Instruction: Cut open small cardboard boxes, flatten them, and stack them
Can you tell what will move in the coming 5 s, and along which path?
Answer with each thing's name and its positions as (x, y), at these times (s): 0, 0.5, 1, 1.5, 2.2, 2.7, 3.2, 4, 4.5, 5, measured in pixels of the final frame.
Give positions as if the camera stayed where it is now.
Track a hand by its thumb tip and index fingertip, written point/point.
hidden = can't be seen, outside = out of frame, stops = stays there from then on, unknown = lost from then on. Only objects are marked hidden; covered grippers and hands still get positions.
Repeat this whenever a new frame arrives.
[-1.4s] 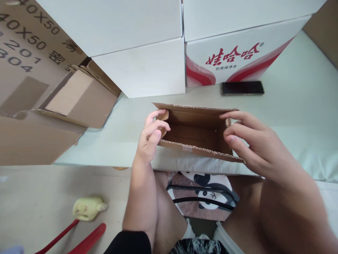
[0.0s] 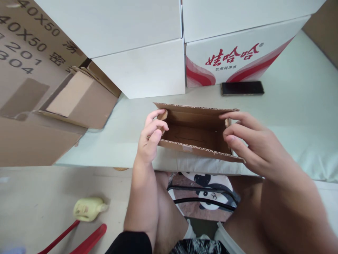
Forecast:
small brown cardboard box: (195, 133) (194, 133) (195, 132) (195, 127) (196, 124) (183, 116) (190, 122) (198, 107) (222, 103) (227, 97)
left hand: (161, 130)/(167, 133) (160, 128)/(167, 133) (159, 129)/(162, 132) (158, 136)/(154, 129) (169, 146)/(151, 121) (142, 116)/(149, 116) (157, 115)/(162, 116) (181, 125)/(165, 109) (186, 140)/(186, 117) (185, 129)/(178, 111)
right hand: (226, 136)/(230, 149) (225, 137)/(230, 149) (228, 137)/(230, 146) (232, 133)/(235, 136) (248, 114)/(243, 117) (217, 129)/(222, 107) (222, 127)/(226, 110) (229, 121)/(224, 109) unknown

